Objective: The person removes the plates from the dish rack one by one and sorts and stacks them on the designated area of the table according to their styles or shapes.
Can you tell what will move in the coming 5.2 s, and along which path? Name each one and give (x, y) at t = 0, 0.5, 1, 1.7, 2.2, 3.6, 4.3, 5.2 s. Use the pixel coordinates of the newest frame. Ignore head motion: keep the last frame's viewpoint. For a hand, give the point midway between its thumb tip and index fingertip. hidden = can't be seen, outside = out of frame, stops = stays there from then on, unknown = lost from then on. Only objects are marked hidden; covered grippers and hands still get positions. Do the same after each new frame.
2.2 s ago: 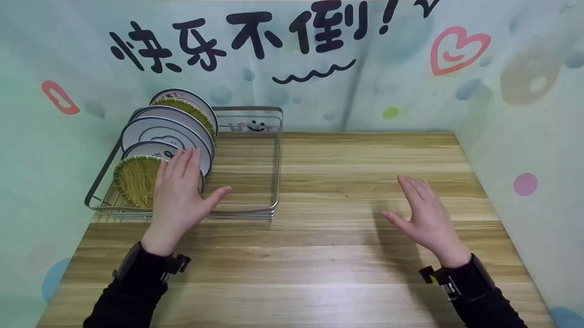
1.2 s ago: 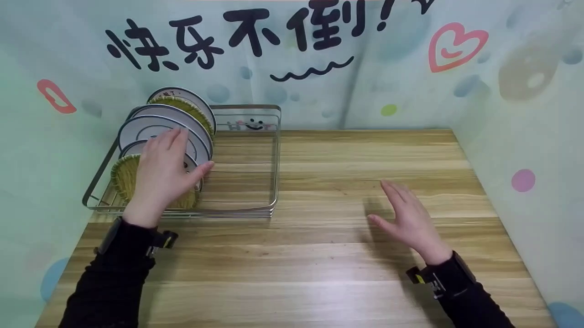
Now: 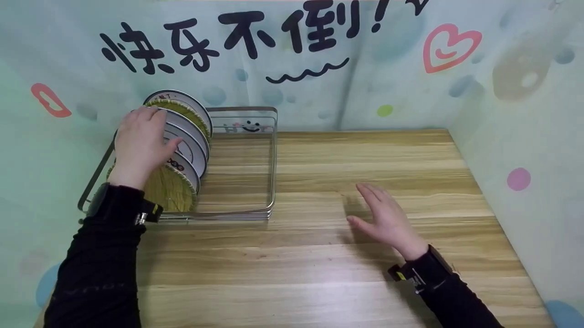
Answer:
white blue-rimmed plate with flower outline: (169, 153) (169, 153) (167, 153) (165, 156) (174, 147) (177, 121) (220, 131) (275, 158)
left hand: (169, 120) (171, 122) (158, 127) (153, 128) (148, 127) (133, 94) (175, 99) (230, 126)

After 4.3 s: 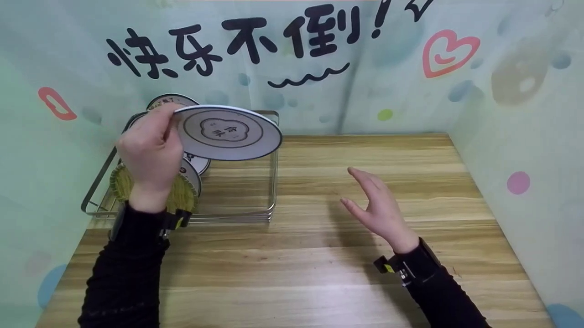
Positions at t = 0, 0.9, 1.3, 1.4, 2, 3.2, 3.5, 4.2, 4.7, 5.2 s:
white blue-rimmed plate with flower outline: (224, 131) (276, 157) (295, 167) (297, 168) (308, 170) (349, 169) (357, 168) (378, 166) (392, 169) (399, 172)
left hand: (179, 103) (232, 129) (253, 137) (255, 139) (266, 142) (242, 158) (231, 160) (211, 167) (200, 164) (189, 159)
right hand: (345, 177) (333, 175) (336, 179) (337, 180) (351, 179) (388, 173) (393, 172) (412, 172) (424, 176) (428, 182)

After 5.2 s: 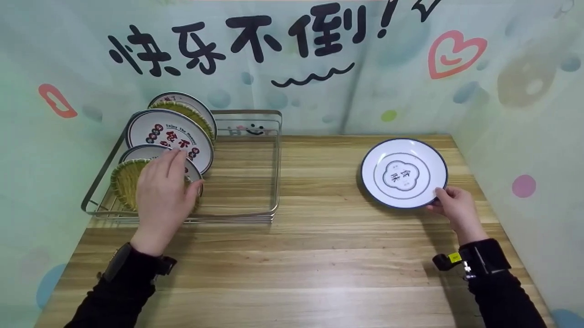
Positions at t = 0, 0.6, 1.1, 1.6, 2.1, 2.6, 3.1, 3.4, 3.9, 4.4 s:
left hand: (191, 159) (185, 153) (184, 150) (181, 145) (177, 136) (176, 125) (170, 118) (164, 114) (168, 113) (173, 106)
right hand: (432, 185) (437, 188) (435, 190) (441, 193) (445, 185) (434, 181) (416, 179) (413, 180) (405, 181) (398, 181)

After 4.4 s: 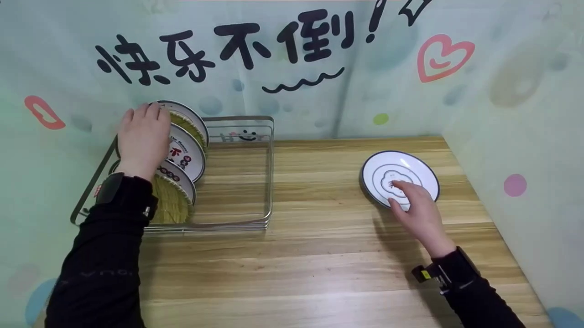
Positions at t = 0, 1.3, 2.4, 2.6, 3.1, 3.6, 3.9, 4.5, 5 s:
white plate with red Chinese characters: (167, 153) (167, 156) (166, 159) (166, 158) (178, 154) (193, 140) (199, 136) (213, 133) (230, 134)
left hand: (163, 115) (158, 129) (156, 130) (154, 130) (159, 128) (158, 119) (161, 114) (171, 104) (188, 103)
right hand: (391, 184) (385, 186) (371, 187) (371, 188) (363, 187) (361, 187) (359, 187) (356, 186) (351, 184)

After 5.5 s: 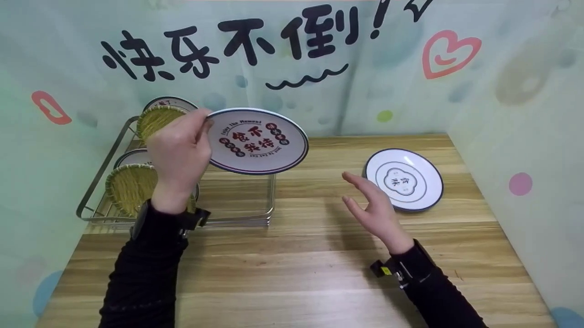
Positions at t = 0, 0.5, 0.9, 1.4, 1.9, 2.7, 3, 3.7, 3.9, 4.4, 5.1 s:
white plate with red Chinese characters: (254, 140) (274, 149) (289, 154) (301, 161) (314, 157) (339, 155) (345, 156) (362, 161) (366, 162) (383, 164) (397, 169)
left hand: (211, 110) (231, 118) (246, 124) (257, 128) (263, 127) (251, 146) (244, 153) (225, 165) (217, 167) (201, 172) (173, 173)
right hand: (343, 179) (330, 175) (326, 174) (337, 173) (348, 168) (370, 167) (378, 167) (393, 171) (397, 173) (412, 175) (427, 181)

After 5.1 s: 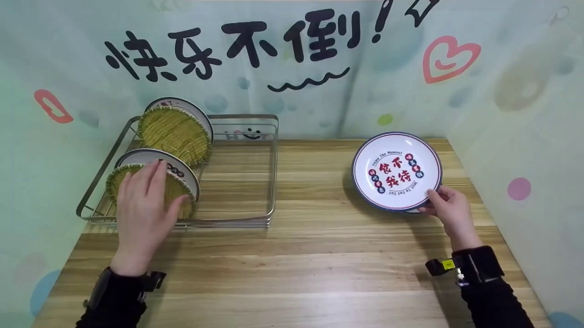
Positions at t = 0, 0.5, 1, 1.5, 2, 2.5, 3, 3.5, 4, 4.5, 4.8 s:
white plate with red Chinese characters: (397, 172) (404, 176) (409, 179) (411, 182) (410, 183) (408, 183) stops
round woven bamboo tray: (168, 192) (168, 192) (168, 192) (168, 192) (168, 192) (168, 192) (168, 192) (168, 192) (163, 192) (159, 192) (156, 191)
left hand: (174, 173) (149, 170) (133, 168) (130, 165) (132, 162) (134, 159) (146, 160) (149, 160) (149, 160) (146, 159) (143, 164)
right hand: (426, 184) (431, 188) (435, 191) (437, 192) (436, 198) (436, 200) (436, 194) (430, 188) (422, 185) (414, 186) (408, 185)

